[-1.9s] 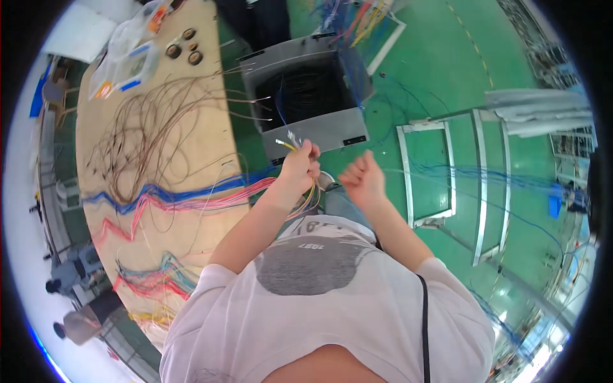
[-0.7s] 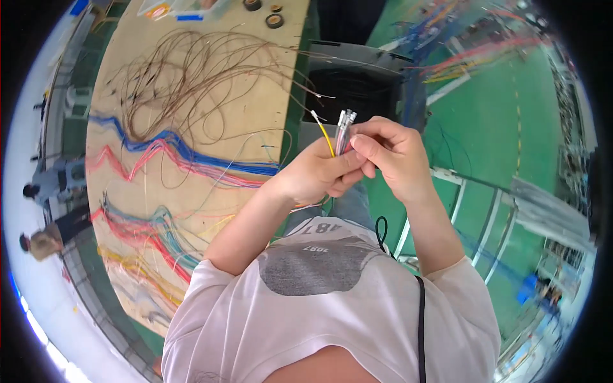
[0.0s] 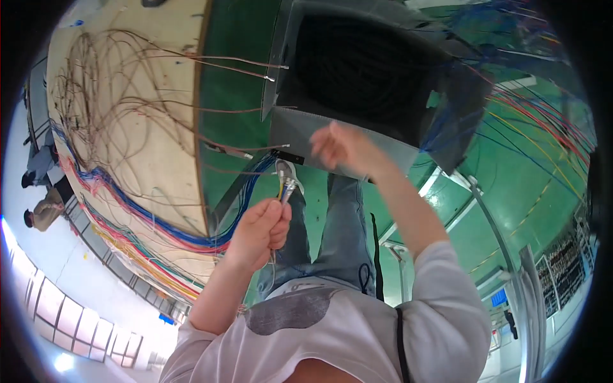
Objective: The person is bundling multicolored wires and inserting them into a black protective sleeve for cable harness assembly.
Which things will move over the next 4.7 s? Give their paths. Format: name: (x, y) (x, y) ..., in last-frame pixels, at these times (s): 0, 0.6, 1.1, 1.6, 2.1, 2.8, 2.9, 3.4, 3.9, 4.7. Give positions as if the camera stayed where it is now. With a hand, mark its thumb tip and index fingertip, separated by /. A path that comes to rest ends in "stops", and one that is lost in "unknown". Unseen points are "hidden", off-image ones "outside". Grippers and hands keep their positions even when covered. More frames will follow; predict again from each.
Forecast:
multicolored wire bundle with metal terminals: (284, 194) (302, 154) (294, 194) outside outside outside outside outside outside outside
left hand: (282, 201)/(290, 216) (299, 162)/(311, 173) (282, 204)/(311, 208) outside outside outside outside outside outside outside
right hand: (332, 135)/(324, 139) (397, 99)/(397, 89) (387, 135)/(388, 144) unknown

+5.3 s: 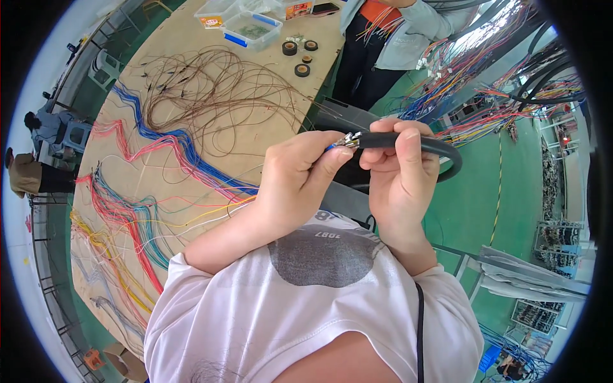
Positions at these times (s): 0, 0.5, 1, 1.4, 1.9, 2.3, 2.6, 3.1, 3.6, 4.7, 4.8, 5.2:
multicolored wire bundle with metal terminals: (341, 144) (349, 149) (352, 160) (347, 151) (360, 152) (360, 152) (371, 155) (374, 151) (371, 146) (365, 151) (373, 151) (355, 191)
black protective sleeve: (441, 147) (452, 148) (472, 121) (461, 137) (446, 141) (461, 151) (473, 162) (472, 169) (469, 149) (463, 138) (469, 140) (467, 112)
left hand: (346, 152)/(344, 145) (349, 160)/(348, 143) (356, 170)/(359, 162) (352, 160)/(356, 144) (363, 168)/(353, 155) (354, 167)/(343, 163) (367, 170)/(346, 166) (356, 166)/(346, 160) (370, 145)/(361, 171) (363, 153)/(362, 171) (368, 156)/(367, 174) (362, 141)/(381, 169)
right hand: (417, 135)/(399, 124) (415, 139)/(410, 127) (400, 136)/(394, 135) (395, 130)/(388, 129) (418, 135)/(400, 132) (405, 138)/(399, 135) (413, 145)/(405, 140) (415, 148)/(412, 138) (408, 137)/(403, 131) (404, 131)/(390, 133) (429, 125)/(411, 130) (430, 132)/(409, 153)

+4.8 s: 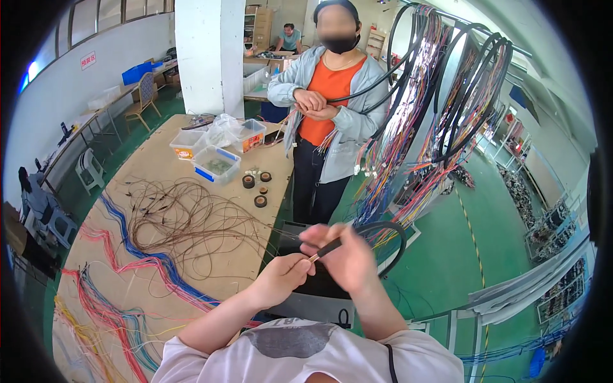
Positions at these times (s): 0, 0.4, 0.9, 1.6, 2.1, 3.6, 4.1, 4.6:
multicolored wire bundle with metal terminals: (312, 259) (303, 289) (339, 270) (346, 274) (331, 285) (414, 296) (468, 296) (477, 296)
black protective sleeve: (383, 225) (372, 206) (395, 198) (409, 201) (368, 209) (445, 188) (488, 135) (401, 191)
left hand: (309, 263)/(312, 276) (299, 254)/(322, 270) (320, 286)/(316, 299) (331, 294)/(326, 307) (342, 273)/(338, 294) (405, 229)/(405, 221) (362, 190)/(360, 200) (282, 153)/(283, 145)
right hand: (348, 228)/(335, 236) (348, 232)/(336, 252) (402, 208)/(391, 229) (412, 208)/(402, 232) (370, 212)/(365, 240) (468, 210)/(462, 228) (581, 202)/(571, 202) (495, 264)/(486, 267)

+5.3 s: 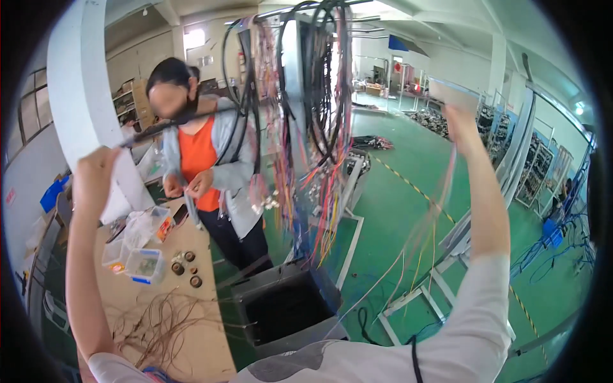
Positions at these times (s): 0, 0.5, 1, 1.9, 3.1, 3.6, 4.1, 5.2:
multicolored wire bundle with metal terminals: (443, 191) (376, 55) (256, 198) (215, 196) (305, 220) hidden hidden hidden
black protective sleeve: (273, 102) (251, 26) (299, 77) (242, 104) hidden hidden hidden hidden
loose bunch of brown wires: (158, 330) (158, 330) (158, 330) (158, 330) (158, 330) (158, 330) (142, 332) (144, 325)
left hand: (117, 149)/(111, 163) (117, 107)/(109, 126) (238, 219)/(239, 231) (218, 208)/(216, 208) (310, 237)/(305, 229) outside (191, 350)/(175, 345) (174, 326)/(172, 324)
right hand: (451, 108)/(448, 118) (373, 3)/(369, 7) (415, 127)/(422, 108) (354, 319)/(353, 314) (379, 218)/(384, 217) (287, 315)/(291, 315) (214, 323)/(205, 317) (206, 333)/(195, 323)

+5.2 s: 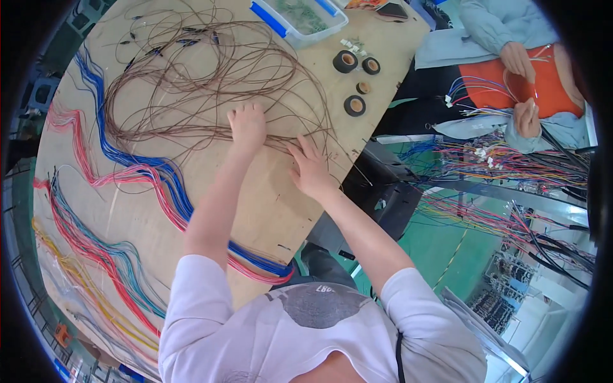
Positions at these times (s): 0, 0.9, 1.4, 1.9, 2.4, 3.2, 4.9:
loose bunch of brown wires: (211, 91) (278, 90) stops
thin bunch of blue, pink and other wires: hidden hidden (273, 248) (272, 322) (248, 341) (239, 324) (202, 326)
left hand: (254, 117)/(253, 112) (244, 262)/(241, 260) (237, 273)/(241, 269) (248, 311)/(255, 307) (248, 347)/(259, 339) (244, 331)/(244, 324) (208, 337)/(215, 336)
right hand: (296, 168)/(294, 145) (269, 249)/(277, 244) (277, 251)/(284, 254) (282, 326)/(287, 328) (231, 329)/(226, 331) (229, 317)/(233, 322) (198, 326)/(195, 325)

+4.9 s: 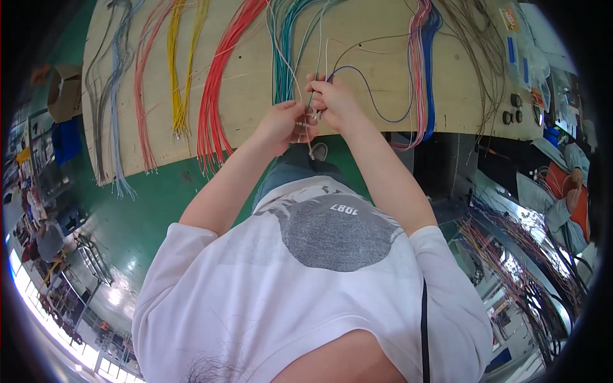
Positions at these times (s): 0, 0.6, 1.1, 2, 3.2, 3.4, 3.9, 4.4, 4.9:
thin bunch of blue, pink and other wires: (324, 86) (295, 95) (331, 87) (251, 118) (225, 108) (225, 112) (246, 98) (247, 103) (255, 109)
single yellow wire: hidden hidden hidden (203, 116) (203, 81) (205, 76) (215, 66) (219, 69) (231, 75)
single gray wire: hidden hidden hidden hidden hidden hidden hidden (103, 120) (86, 91)
left hand: (305, 104)/(312, 111) (275, 99)/(285, 95) (209, 83)/(209, 79) (200, 113)/(198, 113) (207, 119)/(219, 114) (207, 115)/(218, 112) (125, 125)/(121, 125) (112, 126)/(112, 126) (92, 128)/(90, 127)
right hand: (314, 83)/(311, 80) (292, 93)/(281, 103) (329, 85)/(320, 101) (238, 131)/(243, 136) (217, 103)/(213, 115) (225, 99)/(219, 113) (245, 95)/(239, 105) (247, 101)/(242, 112) (254, 106)/(250, 116)

